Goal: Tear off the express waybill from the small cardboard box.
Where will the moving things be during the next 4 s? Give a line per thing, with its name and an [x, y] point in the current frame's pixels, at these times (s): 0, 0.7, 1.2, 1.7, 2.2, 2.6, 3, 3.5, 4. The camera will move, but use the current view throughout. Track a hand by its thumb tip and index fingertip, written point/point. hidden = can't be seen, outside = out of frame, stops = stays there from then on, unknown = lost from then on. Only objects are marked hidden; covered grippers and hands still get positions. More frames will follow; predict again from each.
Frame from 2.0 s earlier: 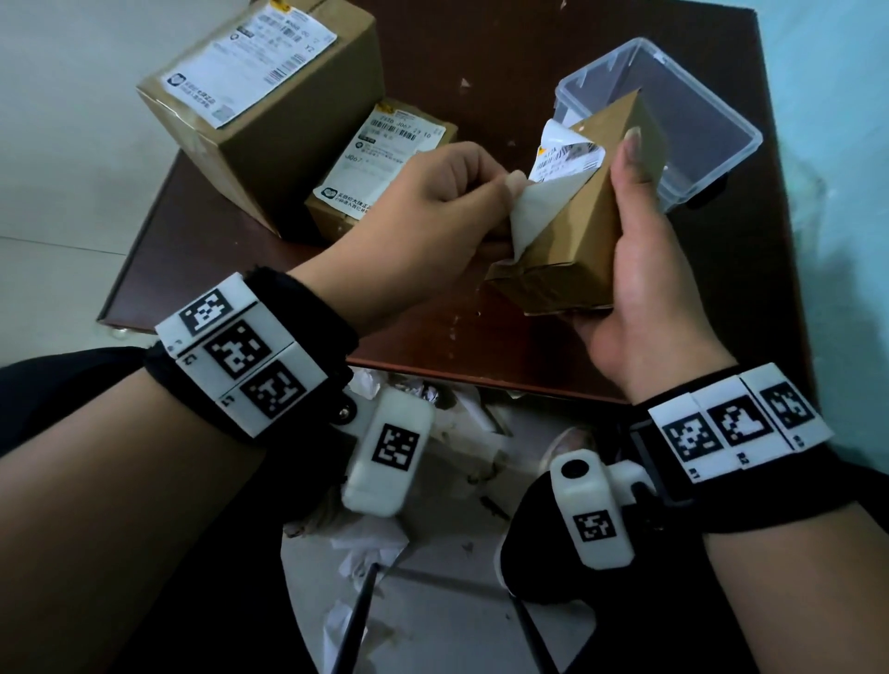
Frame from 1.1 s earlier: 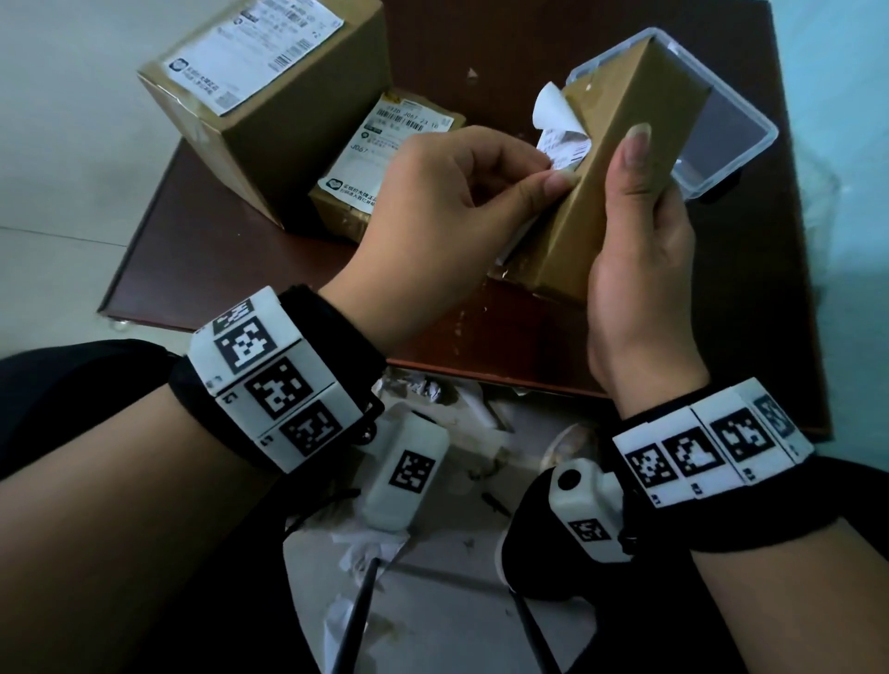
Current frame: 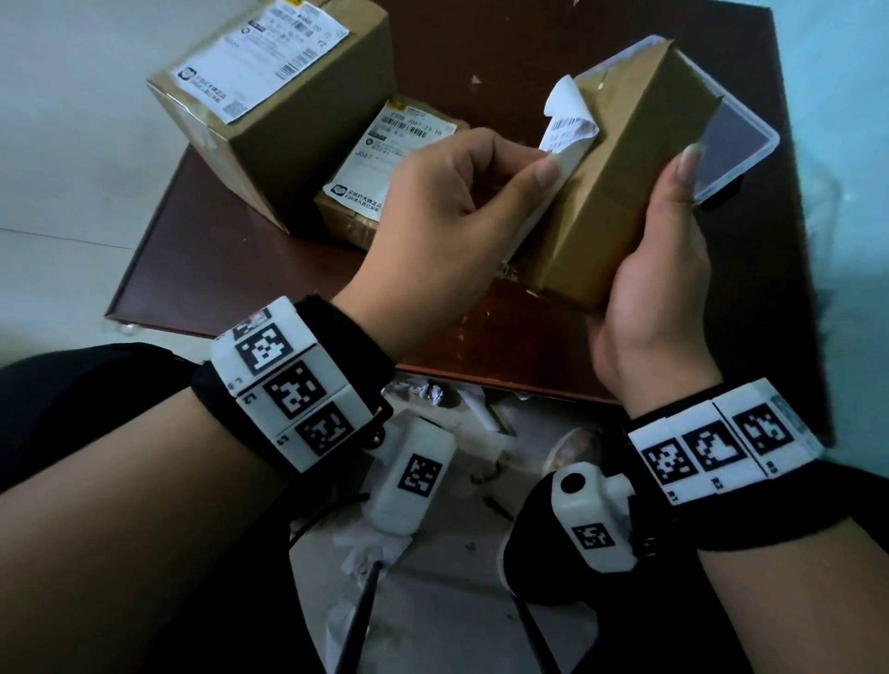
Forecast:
small cardboard box: [611, 178] [616, 183] [600, 176] [574, 193] [568, 202] [561, 202] [563, 201] [561, 215] [570, 223]
white express waybill: [563, 146] [565, 150] [553, 120] [525, 124] [524, 130] [510, 154] [507, 175] [512, 169] [530, 178]
left hand: [539, 169]/[537, 183] [537, 164]/[532, 197] [556, 146]/[548, 191] [502, 137]/[491, 191] [506, 134]/[502, 174] [489, 137]/[480, 181] [484, 136]/[478, 192] [492, 125]/[489, 175] [513, 140]/[485, 220]
right hand: [692, 159]/[628, 154] [692, 165]/[625, 161] [661, 156]/[620, 140] [628, 177]/[584, 170] [621, 181]/[573, 176] [614, 182]/[588, 166] [617, 182]/[577, 192] [621, 188]/[582, 165] [596, 179]/[591, 172]

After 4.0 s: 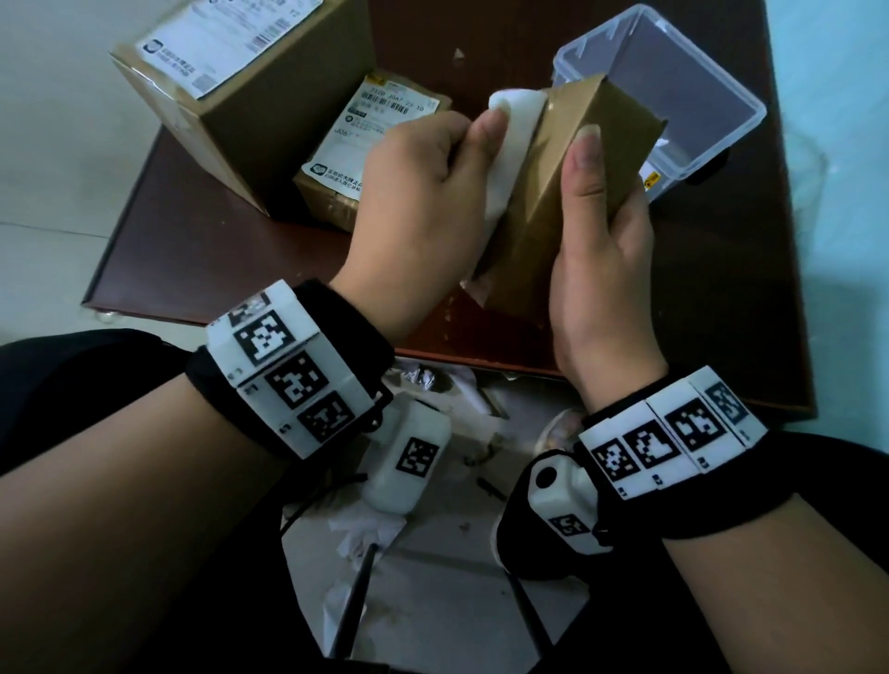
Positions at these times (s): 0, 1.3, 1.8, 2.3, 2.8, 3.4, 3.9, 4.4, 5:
small cardboard box: [553, 197] [555, 153] [559, 197] [557, 202] [571, 193] [585, 185] stops
white express waybill: [511, 150] [509, 104] [494, 223] [503, 194] [522, 189] [528, 180] [528, 175] [530, 177] [535, 179]
left hand: [493, 110]/[467, 195] [499, 85]/[456, 163] [535, 70]/[506, 203] [529, 89]/[497, 187] [560, 89]/[531, 172] [603, 64]/[531, 158] [598, 83]/[532, 164] [568, 82]/[569, 173] [567, 117]/[541, 176]
right hand: [578, 150]/[574, 144] [538, 155]/[591, 107] [571, 137]/[542, 133] [579, 136]/[528, 148] [596, 126]/[556, 138] [608, 125]/[559, 137] [610, 125]/[560, 137] [607, 123]/[562, 147] [627, 102]/[547, 127]

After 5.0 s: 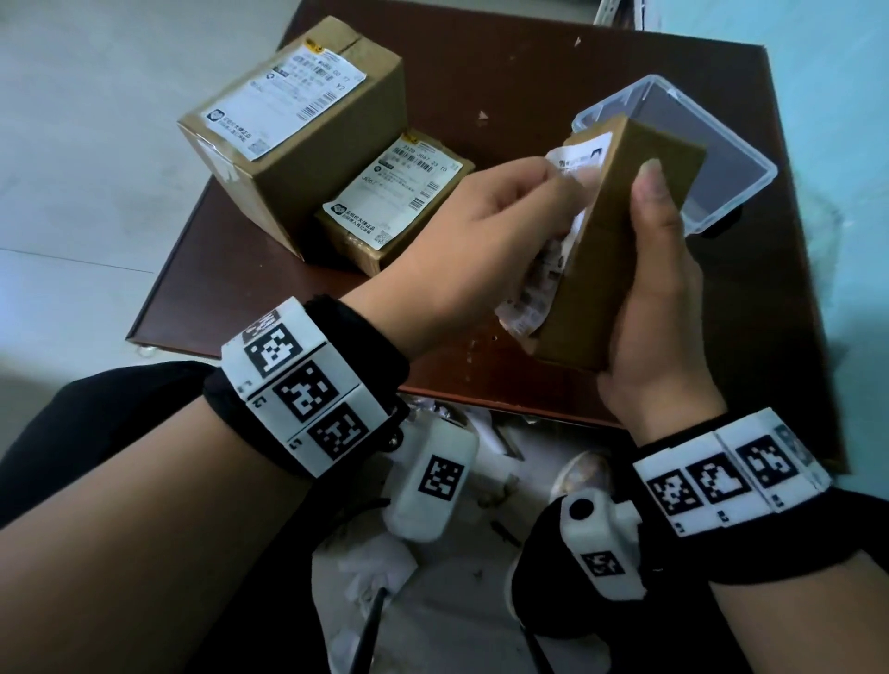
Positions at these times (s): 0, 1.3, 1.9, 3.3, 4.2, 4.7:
small cardboard box: [604, 243] [617, 243] [620, 238] [584, 251] [562, 251] [545, 266]
white express waybill: [558, 239] [598, 211] [600, 201] [549, 221] [519, 244] [498, 261]
left hand: [589, 186]/[565, 236] [516, 222]/[542, 243] [547, 252]/[533, 281] [535, 249]/[521, 260] [501, 192]/[522, 226] [513, 202]/[515, 217]
right hand: [645, 174]/[569, 191] [709, 184]/[641, 196] [702, 191]/[649, 193] [636, 195]/[591, 200] [610, 197]/[578, 199] [581, 223]/[559, 220]

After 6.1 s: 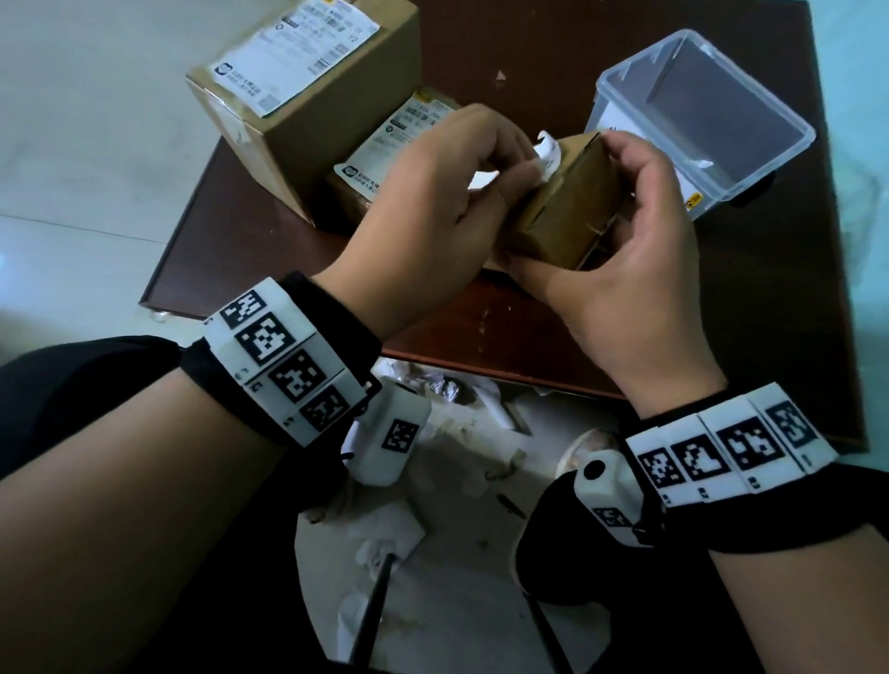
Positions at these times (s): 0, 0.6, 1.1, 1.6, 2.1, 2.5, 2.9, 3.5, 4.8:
small cardboard box: [558, 202] [576, 195] [535, 195] [559, 202] [564, 194] [555, 198] [549, 196] [571, 163] [648, 187]
white express waybill: [535, 160] [558, 152] [514, 132] [543, 141] [530, 144] [511, 160] [494, 160] [533, 97] [571, 129]
left hand: [524, 166]/[507, 183] [527, 143]/[550, 162] [509, 142]/[494, 163] [523, 142]/[505, 183] [517, 113]/[508, 169] [498, 107]/[479, 177] [468, 122]/[480, 161] [560, 96]/[507, 150] [604, 100]/[521, 189]
right hand: [500, 251]/[589, 152] [515, 251]/[614, 146] [486, 260]/[578, 145] [496, 263]/[602, 144] [504, 260]/[608, 133] [501, 265]/[599, 137] [497, 255]/[598, 140] [522, 244]/[624, 98] [550, 296]/[733, 110]

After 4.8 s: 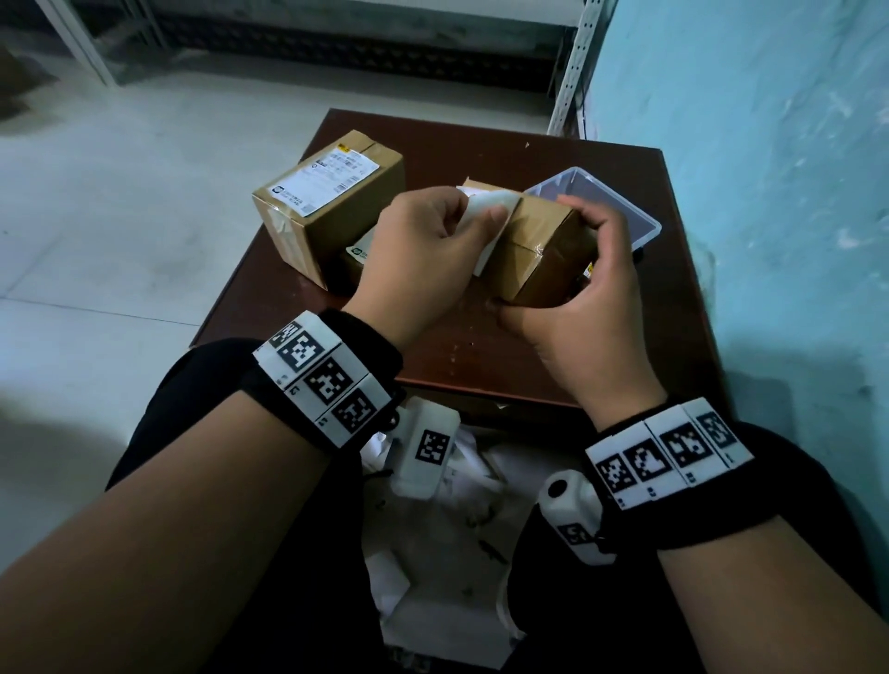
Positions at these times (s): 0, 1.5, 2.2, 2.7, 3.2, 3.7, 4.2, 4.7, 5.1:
small cardboard box: [528, 245] [532, 252] [526, 256] [512, 257] [490, 326] [506, 315] [503, 310] [503, 303] [492, 306]
white express waybill: [486, 218] [476, 224] [457, 225] [431, 221] [472, 266] [461, 276] [453, 274] [446, 259] [429, 264]
left hand: [498, 205]/[465, 249] [476, 195]/[459, 233] [454, 194]/[449, 219] [416, 197]/[435, 216] [475, 250]/[428, 278] [446, 250]/[450, 256] [434, 247]/[432, 251] [424, 233]/[427, 240] [406, 236]/[404, 240]
right hand: [486, 306]/[559, 209] [501, 311]/[576, 222] [502, 316]/[568, 224] [488, 311]/[559, 226] [470, 325]/[507, 284] [498, 329]/[517, 269] [495, 329]/[517, 269] [504, 321]/[519, 266] [493, 323]/[509, 265]

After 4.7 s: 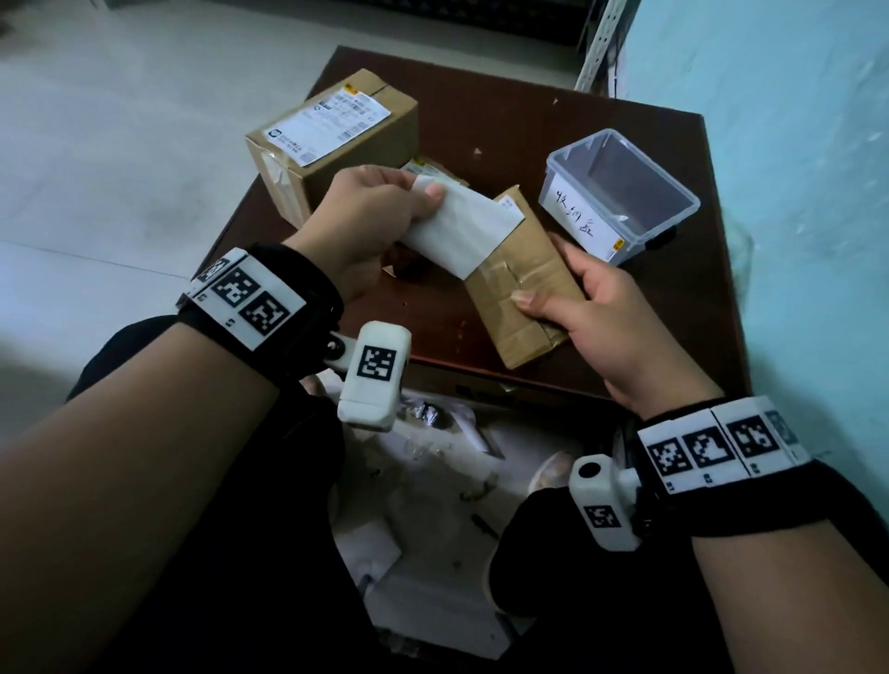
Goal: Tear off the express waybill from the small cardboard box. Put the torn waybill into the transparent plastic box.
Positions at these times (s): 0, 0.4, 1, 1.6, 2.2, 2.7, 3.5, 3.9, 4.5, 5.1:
small cardboard box: [521, 281] [509, 283] [514, 291] [502, 298] [505, 298] [511, 299] [516, 295] [521, 290] [545, 267] [532, 276]
white express waybill: [461, 227] [441, 231] [437, 230] [417, 232] [418, 231] [424, 230] [424, 222] [422, 215] [377, 144] [484, 164]
left hand: [438, 194]/[441, 203] [417, 197]/[414, 201] [410, 197]/[414, 201] [391, 199]/[397, 202] [388, 195]/[390, 196] [388, 191]/[383, 194] [386, 189]/[380, 189] [380, 181]/[374, 180] [322, 119]/[348, 138] [464, 170]/[478, 182]
right hand: [521, 301]/[542, 239] [509, 303]/[531, 238] [519, 306]/[537, 238] [506, 312]/[525, 244] [509, 313]/[525, 247] [521, 313]/[523, 258] [530, 312]/[524, 262] [532, 305]/[530, 257] [550, 272]/[558, 239] [537, 263]/[560, 264]

